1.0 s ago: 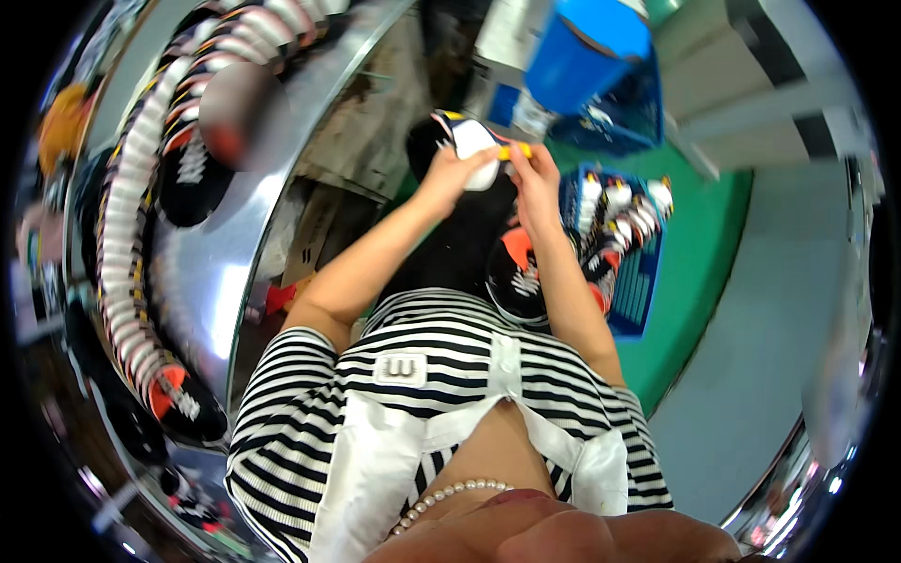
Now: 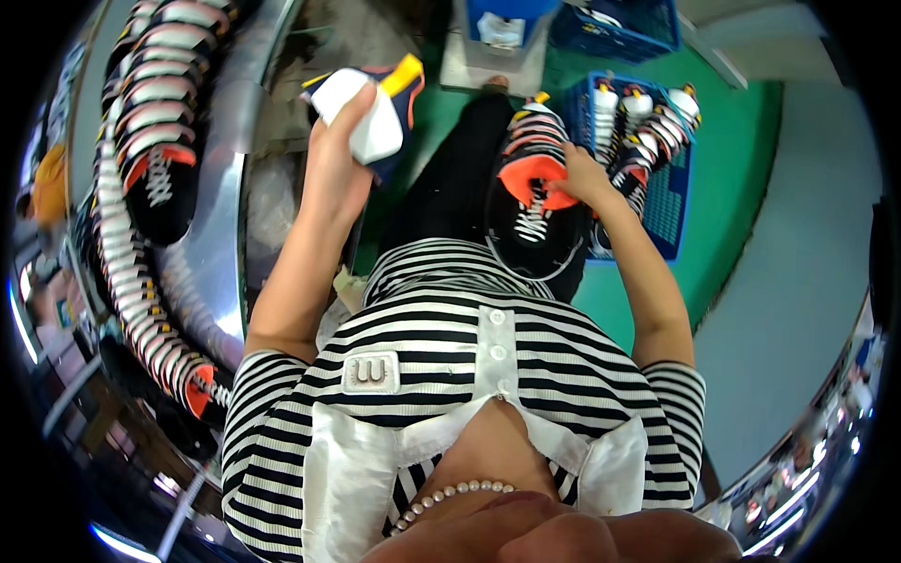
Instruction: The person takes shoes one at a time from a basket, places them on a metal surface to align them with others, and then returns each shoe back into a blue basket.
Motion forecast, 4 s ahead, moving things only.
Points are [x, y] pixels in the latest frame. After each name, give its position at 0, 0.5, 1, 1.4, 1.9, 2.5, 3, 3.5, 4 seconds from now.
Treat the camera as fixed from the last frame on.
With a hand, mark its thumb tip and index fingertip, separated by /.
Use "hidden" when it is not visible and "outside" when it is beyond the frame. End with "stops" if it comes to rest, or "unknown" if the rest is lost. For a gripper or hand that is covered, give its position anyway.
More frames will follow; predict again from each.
black shoe upper bunch with white heel and yellow tab: [363, 115] [152, 212] [156, 195] stops
black shoe upper with white heel and yellow tab: hidden hidden [562, 178] [383, 145] [369, 67] [434, 21] [377, 47] [381, 66] [429, 22]
small bunch of black, white and orange shoe uppers: [535, 211] [556, 212] [623, 113] [493, 107] [468, 143] [471, 118] [515, 101] [508, 123] [494, 94]
left hand: [361, 88]/[372, 79] [149, 142]/[154, 134] [432, 152]/[449, 138] [515, 89]/[537, 84] [439, 55]/[454, 51] [476, 32]/[482, 33] [404, 23]/[420, 25] [457, 61]/[451, 51] [467, 16]/[473, 14]
right hand: [551, 184]/[564, 148] [564, 185]/[572, 146] [629, 121]/[672, 108] [585, 107]/[612, 65] [481, 74]/[498, 54] [508, 40]/[508, 48] [598, 50]/[580, 55] [515, 69]/[535, 58] [518, 30]/[517, 38]

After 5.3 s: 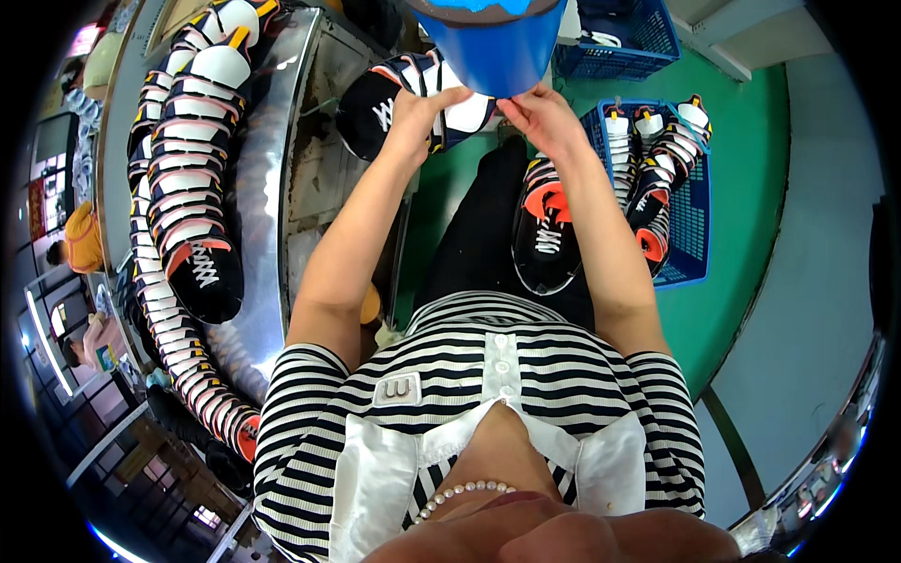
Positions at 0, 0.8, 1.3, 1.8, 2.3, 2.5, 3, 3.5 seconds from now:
black shoe upper with white heel and yellow tab: [408, 107] [226, 345] [199, 289] [202, 313] stops
nested stack of black, white and orange shoe uppers: [546, 225] [561, 218] [567, 229] [518, 231] [508, 236] [550, 216] [524, 188] [533, 164]
black shoe upper with white heel and yellow tab: hidden hidden hidden hidden [455, 199] [439, 166] [427, 102] [439, 119]
left hand: [468, 93]/[465, 79] [224, 324]/[206, 316] [190, 227]/[180, 230] [465, 287]/[462, 251] [531, 180]/[548, 170] [461, 141]/[481, 142] [485, 102]/[486, 92] [429, 78]/[447, 74]
right hand: [517, 86]/[523, 92] [563, 179]/[559, 139] [608, 166]/[635, 126] [570, 152]/[616, 112] [596, 140]/[602, 119] [588, 130]/[589, 125] [511, 100]/[508, 99] [568, 72]/[562, 83]

